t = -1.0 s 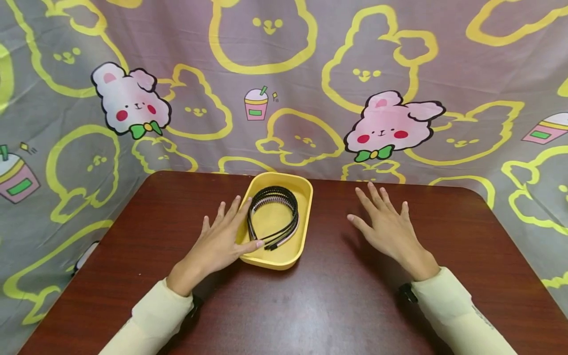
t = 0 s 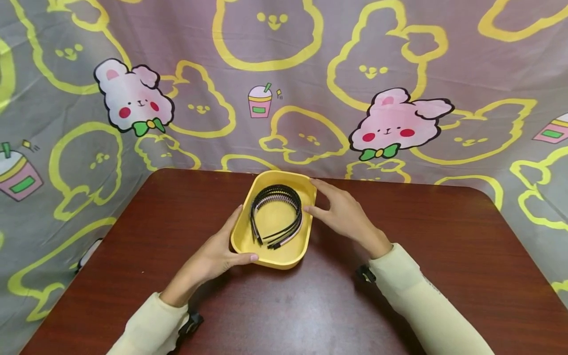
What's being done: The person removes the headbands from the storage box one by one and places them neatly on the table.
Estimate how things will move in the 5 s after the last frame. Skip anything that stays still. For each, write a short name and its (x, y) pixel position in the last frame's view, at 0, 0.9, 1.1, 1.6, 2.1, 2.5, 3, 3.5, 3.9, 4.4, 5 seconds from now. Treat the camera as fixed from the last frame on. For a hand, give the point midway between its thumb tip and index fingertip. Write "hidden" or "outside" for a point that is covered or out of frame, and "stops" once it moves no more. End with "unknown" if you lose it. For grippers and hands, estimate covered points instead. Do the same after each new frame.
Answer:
black headband: (276, 212) (276, 212) (276, 212) (276, 212) (276, 212) (276, 211) (276, 210) (276, 210) (277, 208) (283, 201) (300, 197)
right hand: (306, 193) (288, 185) (285, 185) (284, 186) (283, 185) (284, 187) (283, 187) (282, 186) (283, 185) (289, 178) (304, 172)

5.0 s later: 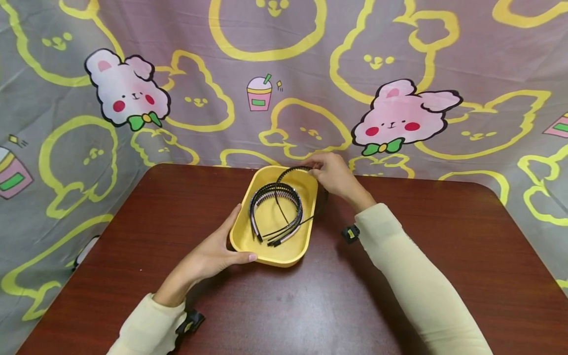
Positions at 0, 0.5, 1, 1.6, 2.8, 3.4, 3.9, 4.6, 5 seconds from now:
black headband: (301, 194) (321, 190) (338, 189) (344, 194) (344, 200) stops
right hand: (305, 168) (325, 165) (341, 165) (347, 170) (347, 178) (348, 178) (343, 171) (317, 173) (302, 176)

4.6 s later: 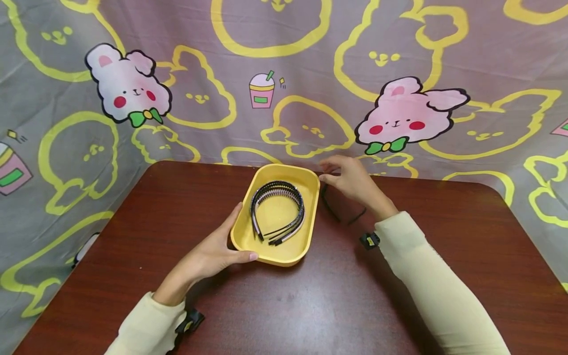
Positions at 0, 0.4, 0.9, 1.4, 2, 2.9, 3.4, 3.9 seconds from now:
black headband with blue beads: (278, 208) (278, 208) (278, 208) (278, 208) (278, 208) (278, 206) (282, 204) (290, 201)
right hand: (319, 172) (305, 175) (290, 178) (286, 182) (285, 184) (286, 181) (290, 177) (294, 173)

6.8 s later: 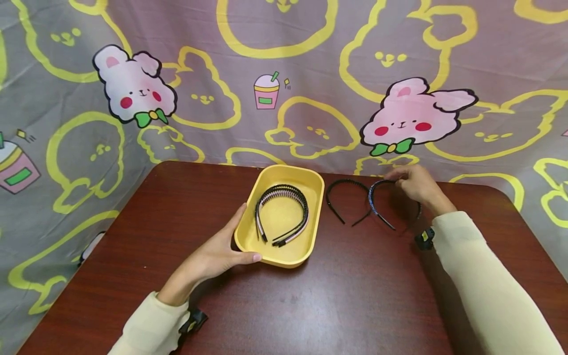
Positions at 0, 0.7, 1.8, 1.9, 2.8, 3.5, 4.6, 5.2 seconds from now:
right hand: (393, 181) (398, 184) (398, 186) (399, 187) (388, 179) (376, 179) (321, 185) (301, 183)

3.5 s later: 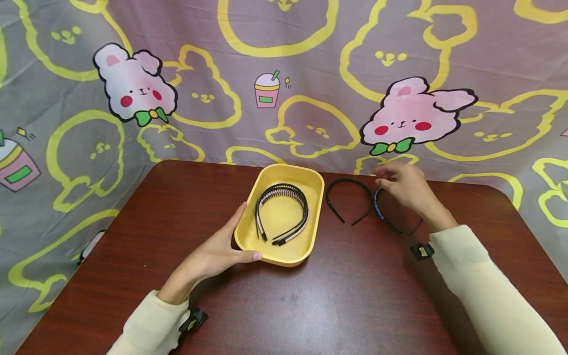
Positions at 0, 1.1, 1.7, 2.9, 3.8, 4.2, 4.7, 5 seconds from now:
right hand: (376, 178) (321, 184) (301, 182) (289, 185) stops

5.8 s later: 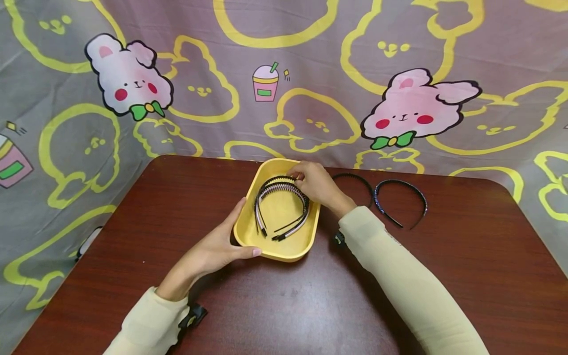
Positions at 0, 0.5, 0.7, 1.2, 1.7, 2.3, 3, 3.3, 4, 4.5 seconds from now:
black toothed headband with small beads: (282, 203) (283, 201) (284, 200) (286, 196) (298, 190) (325, 185) (362, 188) (381, 192) (423, 203) (442, 209)
right hand: (291, 179) (292, 177) (292, 176) (295, 172) (307, 164) (332, 159) (368, 162) (386, 167) (425, 177) (441, 183)

